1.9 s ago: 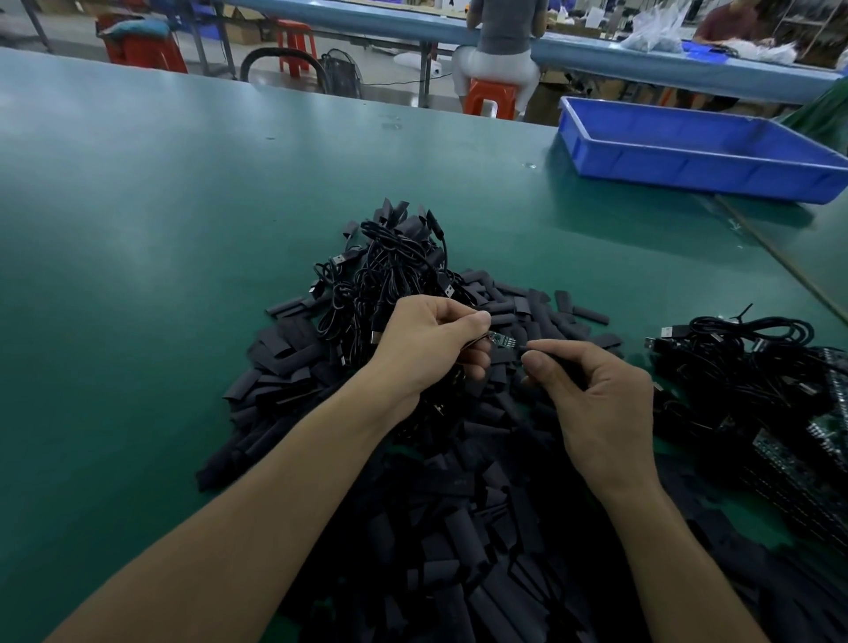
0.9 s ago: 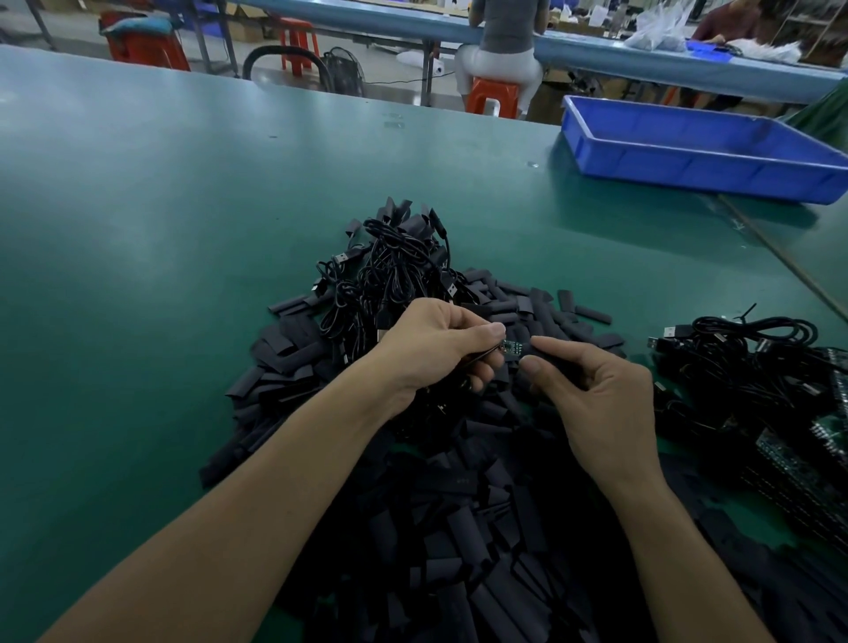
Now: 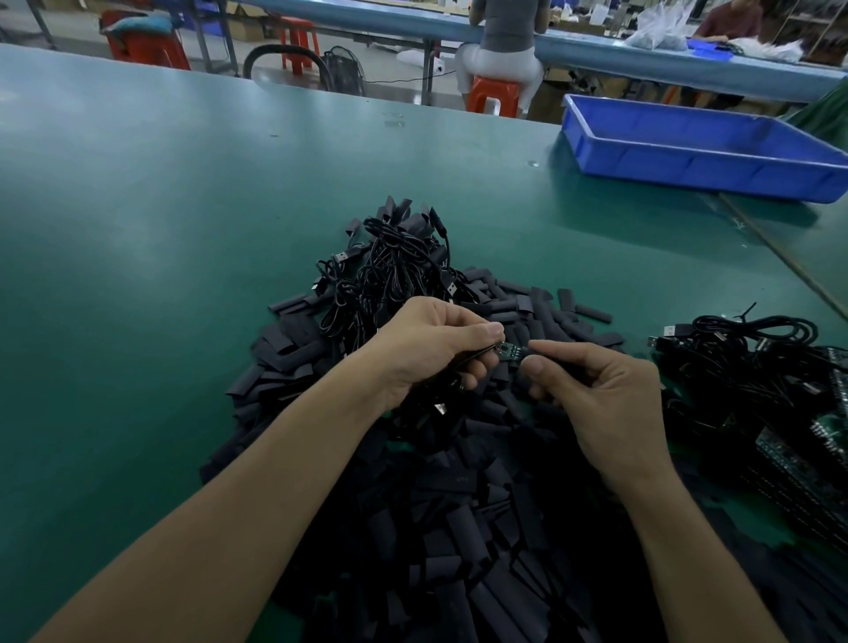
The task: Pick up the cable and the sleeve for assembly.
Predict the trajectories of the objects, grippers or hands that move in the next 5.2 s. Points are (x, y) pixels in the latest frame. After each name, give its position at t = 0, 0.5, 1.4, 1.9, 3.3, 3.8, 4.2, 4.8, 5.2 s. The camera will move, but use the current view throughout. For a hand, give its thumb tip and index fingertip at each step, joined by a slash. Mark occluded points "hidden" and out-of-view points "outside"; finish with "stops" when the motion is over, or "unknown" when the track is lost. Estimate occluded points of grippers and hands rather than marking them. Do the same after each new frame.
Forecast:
black USB cable with small circuit board: (506, 351) (503, 349) (503, 346) (504, 358) (497, 357) (489, 360) (491, 358) (470, 331) (420, 258)
black heat-shrink sleeve: (546, 361) (542, 361) (542, 359) (539, 364) (529, 355) (516, 344) (521, 345) (496, 308) (421, 214)
left hand: (500, 331)/(497, 346) (498, 328)/(495, 345) (513, 367)/(512, 338) (504, 361)/(500, 366) (495, 361)/(494, 347) (489, 356)/(483, 338) (498, 356)/(485, 342) (514, 323)/(512, 294) (392, 241)/(400, 202)
right hand: (527, 363)/(529, 340) (516, 368)/(529, 335) (523, 360)/(529, 337) (521, 372)/(525, 342) (518, 355)/(549, 319) (510, 358)/(537, 317) (529, 349)/(544, 326) (578, 334)/(591, 316) (537, 351)/(532, 343)

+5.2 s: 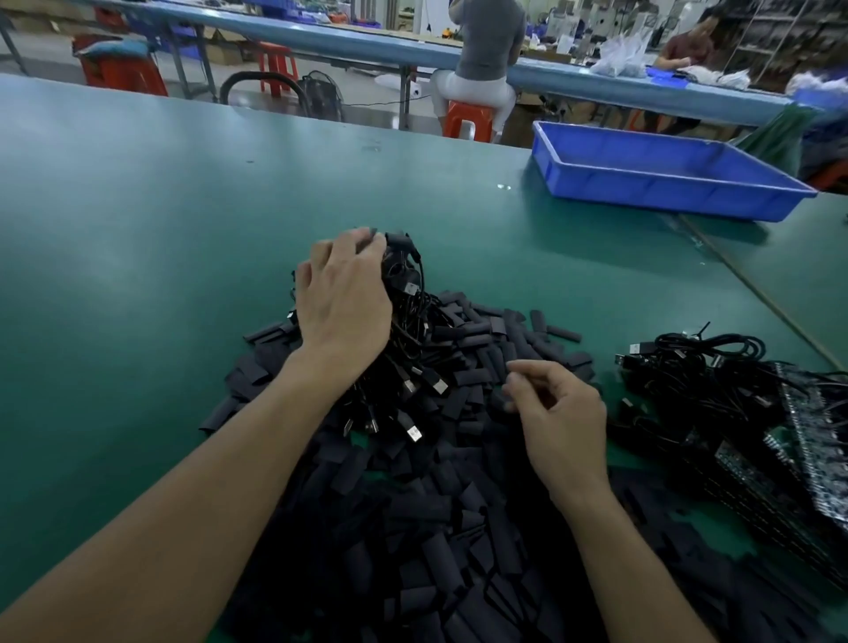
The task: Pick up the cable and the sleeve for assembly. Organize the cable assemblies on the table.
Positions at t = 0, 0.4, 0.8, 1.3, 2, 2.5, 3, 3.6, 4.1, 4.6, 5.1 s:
circuit board strip with attached black cables: (742, 384) (742, 384) (742, 384) (742, 384) (742, 384) (828, 431) (810, 414) outside (722, 314) (665, 332) (625, 390)
left hand: (367, 269)/(375, 232) (395, 274)/(364, 234) (486, 368)/(471, 385) (465, 395)/(462, 393) (462, 393)/(461, 395) (463, 391)/(461, 398) (463, 391)/(461, 398) (463, 392)/(460, 397) (603, 410)/(552, 354) (554, 330)/(566, 340) (524, 389)/(522, 379)
right hand: (510, 373)/(505, 366) (497, 377)/(485, 369) (517, 345)/(502, 344) (534, 290)/(518, 332) (558, 336)/(552, 363) (736, 426)/(760, 374) (748, 425)/(770, 361) (723, 306)/(765, 257) (645, 281)/(702, 242) (610, 293)/(697, 255) (530, 359)/(542, 367)

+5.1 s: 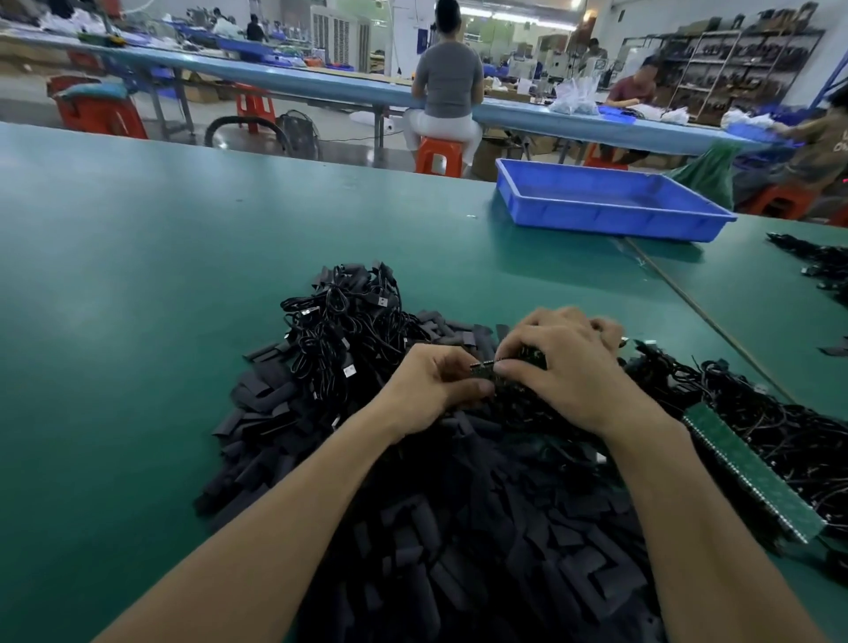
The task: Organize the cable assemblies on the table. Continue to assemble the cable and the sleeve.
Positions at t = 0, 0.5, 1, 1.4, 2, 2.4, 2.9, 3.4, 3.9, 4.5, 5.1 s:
circuit board strip with attached black cables: (543, 369) (530, 393) (542, 388) (578, 385) (554, 398) stops
black USB cable with small circuit board: hidden hidden (464, 359) (383, 276) (423, 350) (427, 367) (428, 366) (432, 369) (435, 373) (437, 379) (433, 384)
black heat-shrink sleeve: hidden hidden hidden hidden hidden (455, 406) (479, 380) (466, 381) (457, 375) (468, 378) (457, 385)
left hand: (488, 387)/(486, 379) (485, 389)/(474, 387) (461, 335)/(466, 344) (377, 235)/(387, 239) (416, 353)/(425, 349) (418, 364)/(429, 358) (413, 368)/(427, 353) (415, 372)/(433, 361) (420, 372)/(437, 366) (420, 372)/(443, 370) (433, 379)/(440, 373)
right hand: (491, 361)/(500, 367) (486, 380)/(484, 387) (504, 355)/(503, 363) (560, 352)/(559, 339) (434, 389)/(448, 375) (426, 414)/(440, 383) (462, 380)/(471, 384) (449, 394)/(453, 369) (461, 380)/(464, 367) (455, 387)/(459, 368) (446, 398)/(446, 378)

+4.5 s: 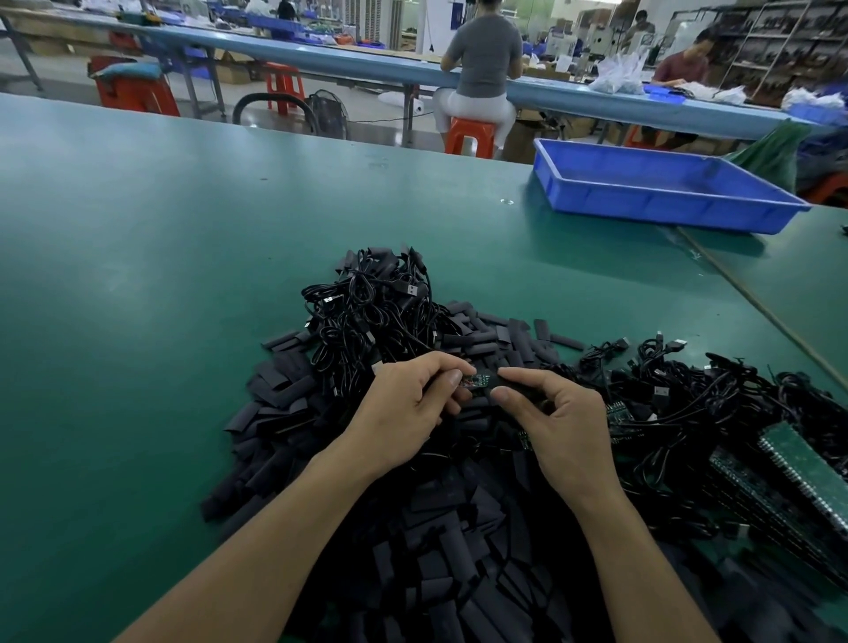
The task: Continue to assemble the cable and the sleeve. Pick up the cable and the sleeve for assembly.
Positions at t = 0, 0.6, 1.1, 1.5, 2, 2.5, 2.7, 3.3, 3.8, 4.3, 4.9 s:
circuit board strip with attached black cables: (620, 418) (620, 418) (620, 418) (620, 418) (620, 418) (620, 418) (620, 418) (627, 404) (597, 397) (593, 407) (583, 398)
black USB cable with small circuit board: (473, 382) (468, 387) (471, 391) (471, 395) (466, 387) (468, 387) (466, 385) (389, 270) (369, 287) stops
black heat-shrink sleeve: (510, 384) (498, 392) (500, 392) (497, 394) (494, 373) (493, 373) (490, 374) (404, 218) (366, 249) stops
left hand: (452, 372)/(478, 371) (467, 380)/(475, 374) (470, 383)/(474, 398) (472, 388)/(477, 404) (471, 384)/(471, 401) (474, 389)/(474, 400) (471, 384)/(467, 401) (385, 244)/(380, 215) (532, 410)/(545, 395) (540, 425)/(532, 418) (521, 392)/(522, 392)
right hand: (491, 391)/(497, 370) (482, 403)/(482, 381) (490, 399)/(490, 380) (489, 398)/(488, 381) (503, 379)/(516, 356) (500, 381)/(512, 356) (502, 384)/(508, 358) (523, 400)/(516, 386) (575, 379)/(544, 373) (566, 359)/(543, 395) (532, 367)/(529, 391)

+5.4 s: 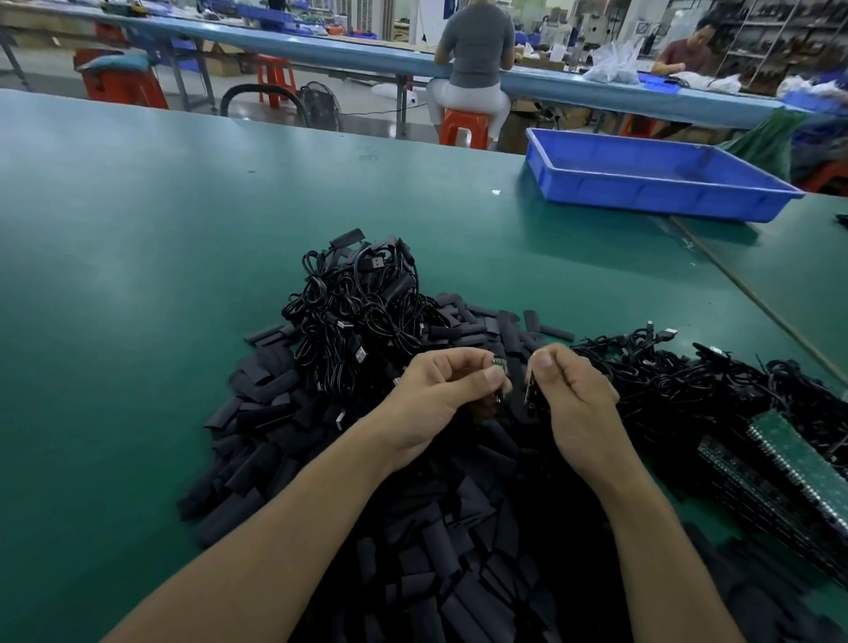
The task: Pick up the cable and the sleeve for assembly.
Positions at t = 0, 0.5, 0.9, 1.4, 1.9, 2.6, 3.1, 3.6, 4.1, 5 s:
circuit board strip with attached black cables: (563, 391) (599, 397) stops
black USB cable with small circuit board: (500, 377) (429, 286) (439, 339) (439, 340) (451, 357) (459, 366) (458, 375) (452, 381) (456, 383) (458, 391)
black heat-shrink sleeve: hidden hidden (459, 395) (472, 378) (501, 359) (500, 368) (497, 376) (487, 385) (491, 385) (490, 392)
left hand: (504, 373)/(505, 382) (429, 269)/(448, 270) (440, 348)/(454, 329) (433, 357)/(444, 318) (439, 369)/(448, 347) (448, 377)/(458, 358) (450, 379)/(466, 361) (461, 390)/(461, 368) (455, 376)/(457, 391) (461, 384)/(463, 403)
right hand: (532, 349)/(526, 385) (493, 390)/(477, 362) (471, 391)/(465, 375) (482, 383)/(474, 381) (500, 376)/(493, 335) (489, 375)/(493, 355) (481, 388)/(485, 361) (477, 396)/(475, 377) (481, 396)/(479, 367) (485, 392)/(479, 378)

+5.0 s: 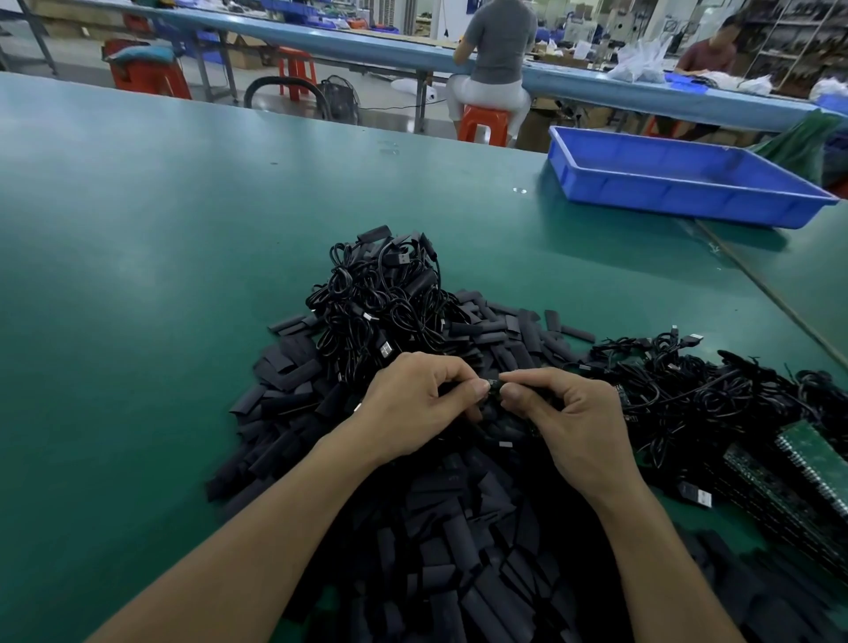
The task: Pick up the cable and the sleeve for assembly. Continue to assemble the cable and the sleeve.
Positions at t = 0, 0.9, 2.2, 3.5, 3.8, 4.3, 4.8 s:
circuit board strip with attached black cables: (628, 399) (628, 399) (628, 399) (599, 387) (594, 388) stops
black USB cable with small circuit board: (485, 387) (482, 388) (476, 381) (381, 281) stops
black heat-shrink sleeve: (514, 390) (506, 390) (504, 368) (394, 232) stops
black USB cable with small circuit board: hidden hidden hidden hidden hidden (531, 381) (519, 358)
left hand: (482, 381)/(484, 400) (482, 381)/(479, 404) (491, 376)/(480, 396) (472, 257)/(470, 258) (538, 387)/(533, 376) (539, 394)/(531, 393) (522, 353)/(526, 367)
right hand: (507, 390)/(501, 375) (505, 387)/(500, 375) (515, 371)/(522, 348) (562, 371)/(546, 363) (553, 375)/(538, 367) (541, 384)/(541, 393) (551, 371)/(551, 386)

